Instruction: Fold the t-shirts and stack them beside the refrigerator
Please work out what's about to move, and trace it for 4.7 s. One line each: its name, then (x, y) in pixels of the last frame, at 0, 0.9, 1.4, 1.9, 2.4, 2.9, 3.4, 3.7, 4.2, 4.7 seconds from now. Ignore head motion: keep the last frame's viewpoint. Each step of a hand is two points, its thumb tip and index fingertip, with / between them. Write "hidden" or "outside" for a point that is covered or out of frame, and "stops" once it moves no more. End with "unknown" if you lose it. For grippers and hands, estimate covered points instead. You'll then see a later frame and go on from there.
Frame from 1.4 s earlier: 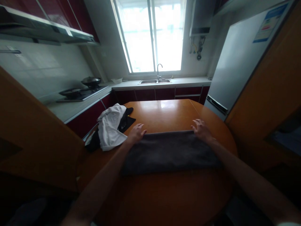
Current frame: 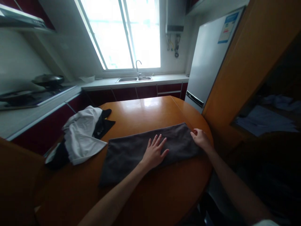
dark gray t-shirt: (148, 149) (150, 151) (137, 157) (133, 157) (134, 156) (126, 159) stops
left hand: (167, 150)/(166, 138) (175, 161)/(177, 151) (153, 131)/(153, 126) (150, 140)/(152, 131) (133, 136)/(132, 125) (112, 155)/(114, 141) (112, 156)/(112, 143) (123, 151)/(124, 142) (123, 152)/(124, 143) (119, 144)/(120, 138)
right hand: (191, 132)/(192, 129) (191, 137)/(192, 140) (165, 138)/(165, 131) (158, 148)/(157, 146) (162, 165)/(155, 150) (161, 167)/(148, 160) (157, 169)/(146, 162) (155, 172)/(146, 166) (141, 137)/(143, 129) (137, 153)/(138, 142)

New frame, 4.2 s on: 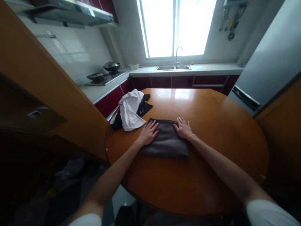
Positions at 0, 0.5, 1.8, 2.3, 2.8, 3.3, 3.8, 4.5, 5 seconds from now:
dark gray t-shirt: (166, 139) (166, 139) (163, 139) (163, 137) (187, 131) (225, 116) (235, 112) (232, 115) (232, 115)
left hand: (158, 132)/(159, 124) (155, 124)/(156, 119) (149, 130)/(146, 133) (150, 132)/(146, 133) (176, 128)/(170, 128) (216, 113)/(210, 113) (217, 107)/(213, 109) (216, 105)/(216, 100) (217, 105)/(217, 100)
right hand: (174, 124)/(177, 117) (171, 136)/(172, 127) (189, 140)/(187, 140) (183, 137)/(184, 138) (208, 129)/(209, 130) unknown

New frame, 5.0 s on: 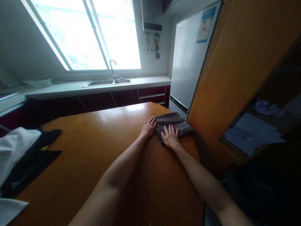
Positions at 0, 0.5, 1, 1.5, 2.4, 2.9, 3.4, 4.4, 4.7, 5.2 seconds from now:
left hand: (156, 122)/(156, 117) (156, 122)/(156, 117) (156, 122)/(156, 117) (155, 121)/(154, 115) (80, 184)/(88, 170) (84, 188)/(91, 178) (83, 188)/(90, 178) outside outside (70, 169)/(73, 159)
right hand: (161, 132)/(165, 126) (179, 127)/(189, 126) (155, 135)/(159, 126) (154, 137)/(158, 127) (128, 155)/(126, 149) (121, 168)/(122, 160) (120, 168)/(122, 160) (120, 168)/(122, 160) (120, 168)/(122, 160) (122, 162)/(124, 154)

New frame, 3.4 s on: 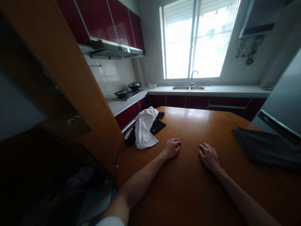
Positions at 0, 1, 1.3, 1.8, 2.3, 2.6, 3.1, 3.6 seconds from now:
white t-shirt: (146, 127) (147, 124) (148, 125) (165, 126) (177, 137) (177, 137) (181, 147) (206, 151)
left hand: (180, 147)/(182, 144) (150, 127)/(145, 122) (146, 126)/(145, 124) (182, 132)/(183, 127) (164, 134)/(164, 129) (164, 135)/(165, 132) (156, 133)/(158, 126) (163, 127)/(165, 124)
right hand: (201, 151)/(200, 146) (201, 151)/(201, 146) (201, 150)/(200, 145) (205, 146)/(204, 142) (196, 151)/(194, 144) (197, 151)/(194, 152) (220, 149)/(217, 152) (271, 143)/(261, 140)

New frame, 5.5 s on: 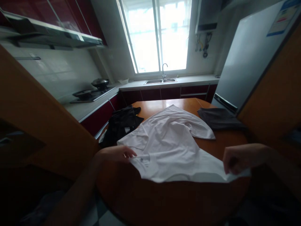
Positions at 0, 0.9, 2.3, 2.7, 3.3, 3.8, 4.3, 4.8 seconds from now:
white t-shirt: (172, 144) (168, 151) (171, 144) (171, 144) (171, 144) (171, 144) (172, 140) (170, 141)
left hand: (130, 158)/(136, 154) (148, 145)/(148, 139) (123, 115)/(122, 114) (111, 118)/(108, 115) (99, 124)/(100, 120) (148, 151)/(149, 143) (156, 155)/(155, 147) (154, 152)/(155, 147)
right hand: (233, 174)/(230, 175) (189, 124)/(190, 123) (184, 115)/(183, 116) (198, 132)/(196, 131) (206, 148)/(203, 144) (212, 155)/(210, 146) (239, 139)/(239, 140) (239, 133)/(239, 134)

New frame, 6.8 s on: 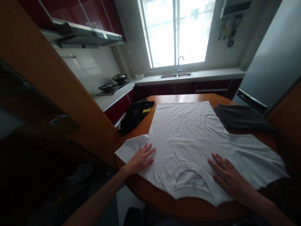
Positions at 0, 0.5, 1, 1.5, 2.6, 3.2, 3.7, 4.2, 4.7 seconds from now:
left hand: (151, 155)/(154, 146) (138, 142)/(139, 141) (137, 137)/(140, 133) (140, 147)/(143, 140) (161, 120)/(158, 116) (163, 107)/(161, 105) (172, 110)/(171, 106) (174, 164)/(181, 150) (175, 174)/(181, 160)
right hand: (213, 174)/(207, 160) (213, 174)/(208, 160) (213, 175)/(207, 160) (215, 173)/(209, 159) (205, 118)/(207, 114) (198, 105)/(202, 103) (190, 107)/(191, 104) (194, 165)/(186, 151) (199, 171)/(194, 156)

